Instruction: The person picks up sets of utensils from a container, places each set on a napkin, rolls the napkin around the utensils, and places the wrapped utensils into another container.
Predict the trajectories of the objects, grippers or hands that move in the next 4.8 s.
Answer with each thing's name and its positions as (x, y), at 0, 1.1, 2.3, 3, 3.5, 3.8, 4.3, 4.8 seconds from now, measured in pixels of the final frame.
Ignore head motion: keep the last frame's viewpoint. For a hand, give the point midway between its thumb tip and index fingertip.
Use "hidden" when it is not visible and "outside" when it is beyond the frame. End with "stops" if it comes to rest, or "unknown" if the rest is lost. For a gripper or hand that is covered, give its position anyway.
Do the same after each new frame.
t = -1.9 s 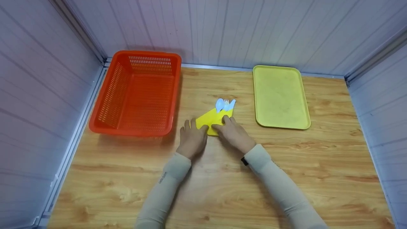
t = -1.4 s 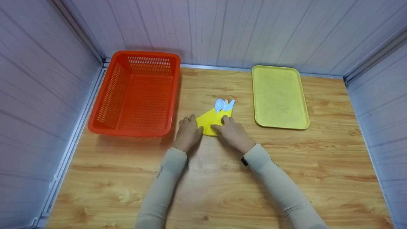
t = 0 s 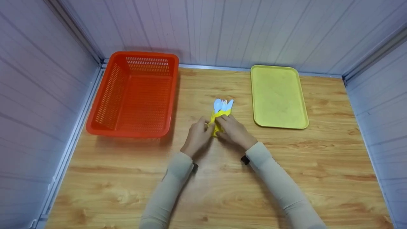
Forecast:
yellow napkin with plastic cutlery: (221, 116) (221, 118) (223, 118) (223, 118) (223, 119) (224, 118) (227, 124) (226, 124)
left hand: (211, 123) (216, 135) (216, 123) (221, 124) (220, 124) (222, 125) (223, 131) (223, 132)
right hand: (213, 125) (224, 128) (225, 131) (228, 129) (228, 130) (230, 131) (235, 141) (236, 142)

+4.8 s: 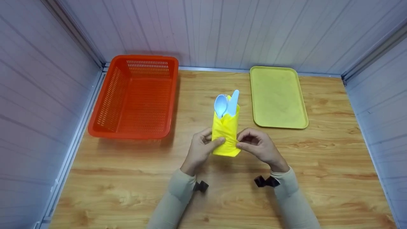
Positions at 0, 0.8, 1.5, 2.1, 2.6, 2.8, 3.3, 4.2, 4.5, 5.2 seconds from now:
yellow napkin with plastic cutlery: (226, 125) (218, 119) (225, 121) (226, 122) (225, 122) (223, 122) (213, 113) (155, 87) (157, 91) (163, 98)
left hand: (222, 133) (219, 127) (222, 128) (224, 131) (223, 131) (222, 130) (210, 122) (152, 94) (154, 96) (159, 102)
right hand: (236, 142) (228, 129) (230, 137) (230, 138) (230, 138) (229, 138) (225, 135) (231, 139) stops

